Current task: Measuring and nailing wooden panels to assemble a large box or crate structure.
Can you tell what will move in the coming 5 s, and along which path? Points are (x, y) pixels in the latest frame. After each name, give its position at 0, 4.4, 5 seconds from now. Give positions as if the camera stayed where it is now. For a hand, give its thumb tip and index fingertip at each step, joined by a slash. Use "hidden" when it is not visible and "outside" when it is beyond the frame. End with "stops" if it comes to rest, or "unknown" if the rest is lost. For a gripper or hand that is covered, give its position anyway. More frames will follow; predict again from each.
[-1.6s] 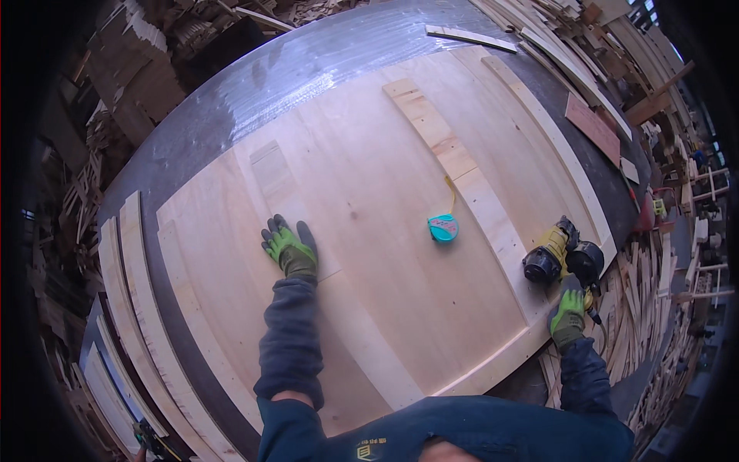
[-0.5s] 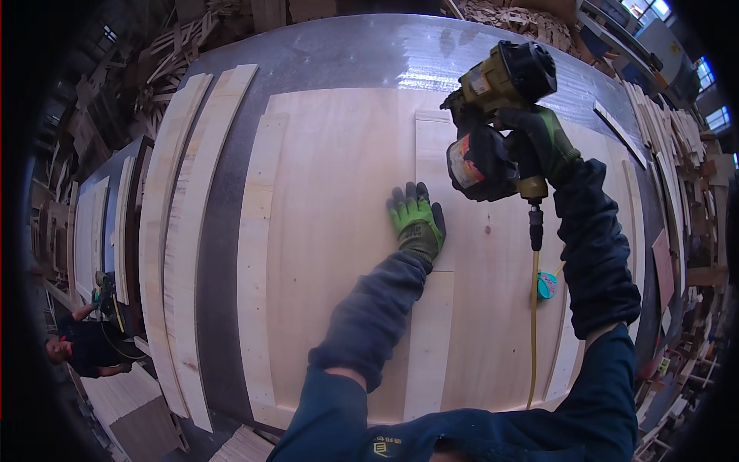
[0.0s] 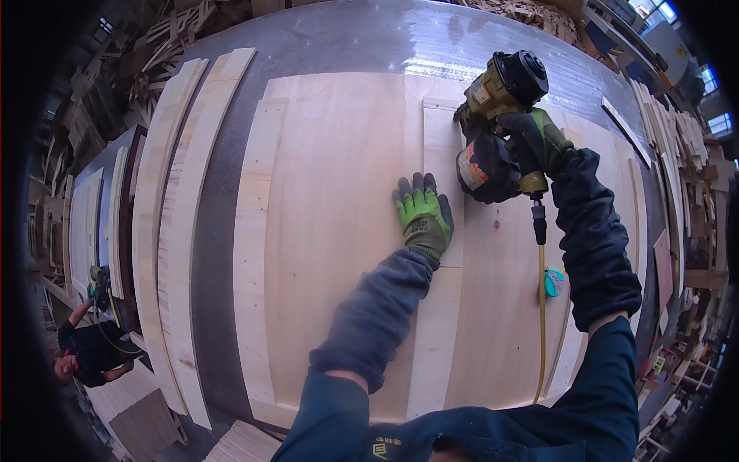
plywood panel with battens: (468, 243) (565, 408) (531, 448)
left hand: (446, 200)/(430, 175) outside outside
right hand: (511, 115)/(504, 124) (585, 432)/(586, 420) (567, 452)/(564, 436)

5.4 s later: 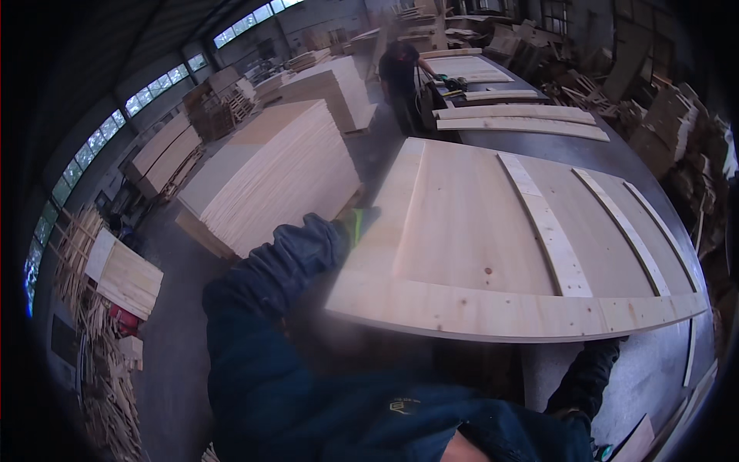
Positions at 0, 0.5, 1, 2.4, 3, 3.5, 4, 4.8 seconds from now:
plywood panel with battens: (543, 231) (605, 295) (615, 304) (602, 245) (599, 245) (598, 253) stops
long pale wooden plank: (525, 125) (525, 125) (525, 125) (525, 125) (525, 125) (524, 112) (525, 110) (563, 131)
left hand: (397, 212)/(400, 217) (577, 341)/(572, 334) (535, 239)/(522, 245) (553, 306)/(546, 311) (509, 217)/(506, 213) (472, 130)/(473, 119) (469, 123)/(472, 118) (480, 126)/(478, 138)
right hand: (521, 245)/(518, 245) (620, 298)/(609, 296) (661, 285)/(649, 289) (592, 412)/(582, 417) (607, 346)/(600, 357) (535, 209)/(550, 211) (536, 218)/(555, 220) (586, 156)/(589, 168)

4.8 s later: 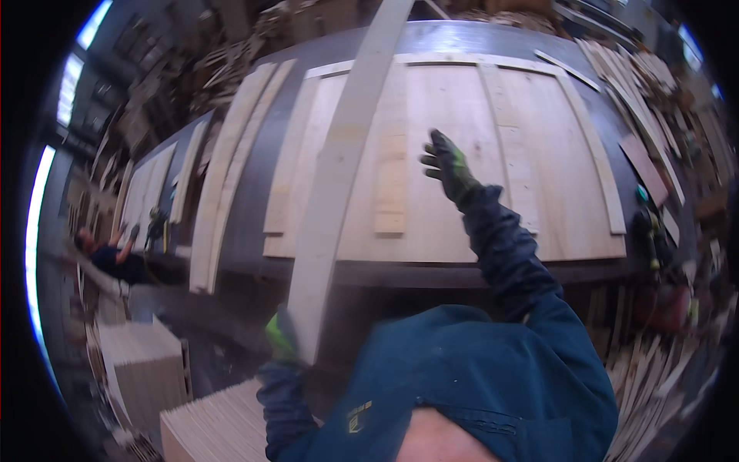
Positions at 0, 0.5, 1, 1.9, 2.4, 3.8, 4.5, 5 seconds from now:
long pale wooden plank: (346, 139) (495, 266) (427, 246) (387, 236) (425, 240) (529, 242) (565, 235) (572, 236)
left hand: (286, 304)/(306, 312) (291, 250)/(289, 255) (275, 221)/(273, 214) (267, 220)/(268, 218) (283, 212)/(271, 204) (569, 273)/(582, 247) (587, 269)/(598, 246) (590, 265)/(602, 243)
right hand: (440, 132)/(434, 133) (505, 264)/(488, 262) (482, 250)/(461, 271) (463, 241)/(450, 259) (471, 244)/(455, 262) (580, 255)/(567, 261) (628, 265)/(621, 271) (629, 261)/(624, 268)

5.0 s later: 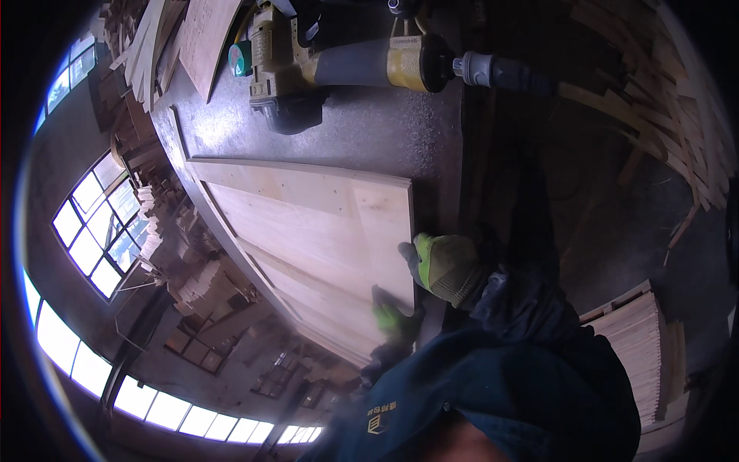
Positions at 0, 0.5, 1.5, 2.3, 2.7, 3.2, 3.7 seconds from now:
long pale wooden plank: (390, 271) (380, 270) (373, 284) (366, 289) (365, 332) (391, 376) (396, 376)
left hand: (422, 302)/(383, 288) (413, 299)/(373, 285) (405, 311)/(365, 296) (454, 302)/(426, 286) (397, 334)/(365, 340) (405, 395)/(384, 390) (404, 397)/(392, 393)
right hand: (405, 249)/(426, 254) (390, 248)/(415, 254) (381, 267)/(404, 272) (377, 281)/(393, 287) (388, 320)/(411, 321) (388, 357)/(405, 353) (405, 361)/(418, 356)

